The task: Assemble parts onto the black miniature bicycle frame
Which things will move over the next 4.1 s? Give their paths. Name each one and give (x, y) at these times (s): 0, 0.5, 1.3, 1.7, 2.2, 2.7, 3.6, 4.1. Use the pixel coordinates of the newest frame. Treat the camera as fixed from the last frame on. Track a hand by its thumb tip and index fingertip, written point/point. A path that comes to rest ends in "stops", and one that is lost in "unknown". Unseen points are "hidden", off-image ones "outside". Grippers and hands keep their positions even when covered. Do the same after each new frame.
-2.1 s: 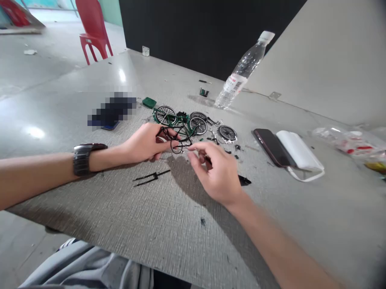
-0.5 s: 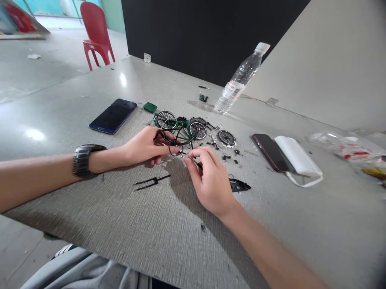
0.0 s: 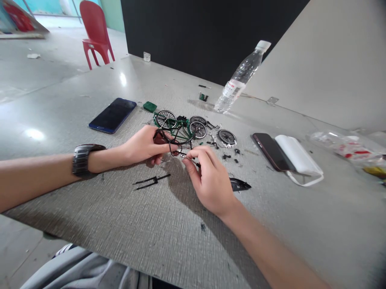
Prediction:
black miniature bicycle frame: (173, 142) (175, 145) (172, 139) (172, 139) (176, 148) (175, 148) (175, 152) (175, 152)
left hand: (183, 147)/(172, 151) (183, 156)/(177, 155) (179, 149)/(175, 148) (178, 150)/(175, 146) (177, 154)/(176, 147) (175, 155)/(174, 148) (177, 158)/(177, 152) (177, 159)/(177, 154)
right hand: (186, 159)/(185, 159) (187, 160)/(187, 160) (191, 157)/(193, 155) (188, 161)/(190, 161) (191, 160)/(187, 160) (187, 165)/(181, 163) (177, 177)/(171, 177) (180, 171)/(174, 168)

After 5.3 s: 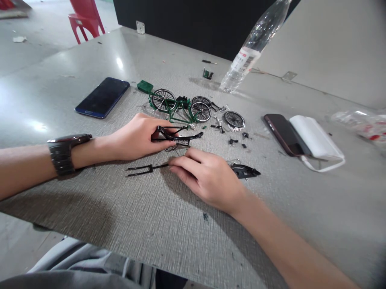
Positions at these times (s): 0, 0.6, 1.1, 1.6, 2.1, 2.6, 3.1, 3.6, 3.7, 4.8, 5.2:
small black-handled screwdriver: hidden hidden hidden hidden hidden hidden (207, 150) (206, 152) (205, 154) (213, 153) (215, 144)
left hand: (177, 143)/(176, 137) (177, 143)/(177, 136) (177, 143)/(177, 137) (177, 143)/(177, 137) (176, 144)/(175, 136) (176, 144)/(176, 136) (177, 143)/(173, 132) (175, 145)/(173, 138) (175, 145)/(173, 140) (172, 146)/(172, 142) (174, 150)/(172, 144)
right hand: (173, 168)/(170, 165) (173, 169)/(172, 167) (172, 174)/(171, 170) (176, 167)/(183, 173) (173, 172)/(173, 172) (172, 171)/(172, 169) (197, 142)/(188, 139) (195, 145)/(191, 146) (194, 146)/(190, 145) (199, 145)/(196, 138) (207, 141)/(201, 133)

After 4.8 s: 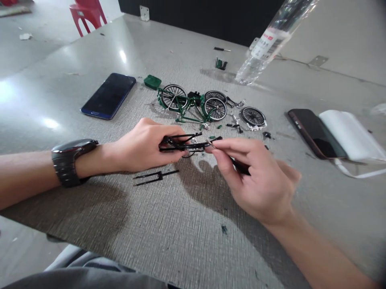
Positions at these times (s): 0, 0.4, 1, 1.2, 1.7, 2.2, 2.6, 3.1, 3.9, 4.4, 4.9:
black miniature bicycle frame: (186, 144) (188, 144) (184, 135) (176, 127) (167, 116) (173, 121) (169, 122) (169, 123) (162, 117) (167, 116) (168, 115)
small black-handled screwdriver: (236, 163) (239, 152) (220, 145) (213, 131) (201, 128) (211, 132) (217, 132) (212, 133) hidden hidden hidden
small silver crank axle: hidden hidden hidden hidden hidden hidden hidden hidden (180, 149) (180, 144) (195, 129)
left hand: (185, 152)/(185, 146) (187, 157)/(185, 148) (186, 148)/(185, 145) (180, 144)/(181, 138) (172, 124)/(167, 135) (174, 132)/(178, 137) (172, 114)/(171, 139) (172, 131)/(169, 137) (170, 92)/(174, 118) (168, 93)/(186, 116) (171, 92)/(182, 115)
right hand: (217, 152)/(215, 144) (228, 149)/(222, 139) (199, 146)/(204, 131) (192, 131)/(198, 119) (183, 122)/(190, 109) (187, 131)/(198, 116) (188, 127)/(197, 131) (185, 127)/(196, 133) (177, 149)/(193, 150) (182, 145)/(187, 150) (186, 141)/(195, 148)

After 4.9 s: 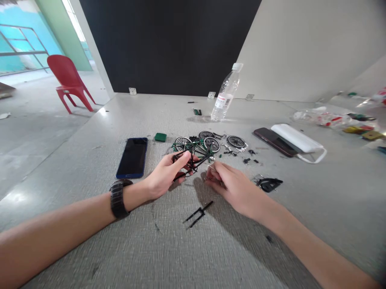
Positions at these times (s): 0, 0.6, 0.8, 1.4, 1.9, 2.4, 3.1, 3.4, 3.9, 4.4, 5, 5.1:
small black-handled screwdriver: hidden hidden hidden (237, 168) (237, 168) (229, 173) (230, 169) (232, 169) (235, 170) (234, 170) (239, 169) (238, 169)
small silver crank axle: (210, 167) (210, 170) (209, 171) (210, 172) (206, 170) (197, 171) (196, 172) (199, 172) hidden hidden hidden hidden
left hand: (193, 151)/(198, 160) (196, 151)/(198, 164) (197, 152)/(199, 163) (196, 152)/(199, 163) (198, 153)/(199, 165) (196, 152)/(199, 166) (197, 153)/(199, 166) (201, 168)/(201, 165) (200, 169)/(201, 162) (200, 170)/(200, 163) (200, 177)/(204, 158) (201, 180)/(205, 161)
right hand: (207, 178)/(216, 181) (208, 182)/(215, 182) (211, 183)/(218, 186) (215, 166)/(237, 172) (206, 167)/(236, 173) (203, 170)/(232, 180) (203, 172)/(232, 183) (206, 171)/(235, 182) (208, 171)/(235, 179) (207, 176)/(231, 177) (209, 168)/(240, 181) (208, 168)/(239, 180)

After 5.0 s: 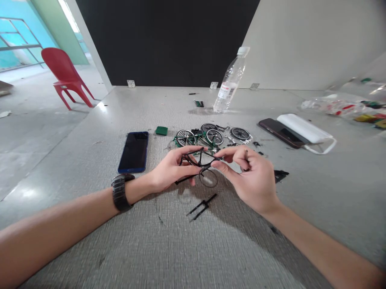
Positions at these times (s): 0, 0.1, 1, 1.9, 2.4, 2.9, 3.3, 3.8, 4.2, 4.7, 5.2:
black miniature bicycle frame: (198, 162) (199, 163) (197, 165) (197, 167) (197, 169) (197, 169) (197, 169) (199, 171) stops
small black-handled screwdriver: (246, 161) (245, 161) (245, 172) (242, 172) (241, 173) (240, 172) hidden hidden hidden (237, 175) (241, 163)
left hand: (204, 170)/(208, 150) (205, 172)/(209, 154) (210, 164)/(209, 162) (210, 163)/(206, 161) (211, 163)/(201, 167) (211, 164)/(202, 166) (212, 163)/(201, 168) (209, 166)/(204, 168) stops
right hand: (213, 160)/(247, 172) (213, 160)/(246, 172) (212, 165)/(241, 180) stops

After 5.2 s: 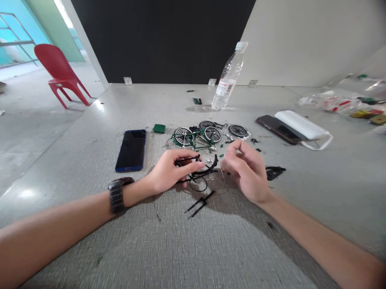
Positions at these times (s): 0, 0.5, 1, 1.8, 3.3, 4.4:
small black-handled screwdriver: (239, 159) (243, 150) hidden hidden hidden hidden
left hand: (207, 164)/(203, 165) (208, 165)/(202, 168) (208, 166)/(203, 168) (209, 168)/(200, 173) (210, 170)/(202, 175) (211, 172)/(204, 176)
right hand: (225, 151)/(234, 161) (247, 129)/(236, 131) (260, 120)/(244, 128) (249, 131)/(238, 131) (234, 132)/(225, 132) (234, 132)/(223, 132)

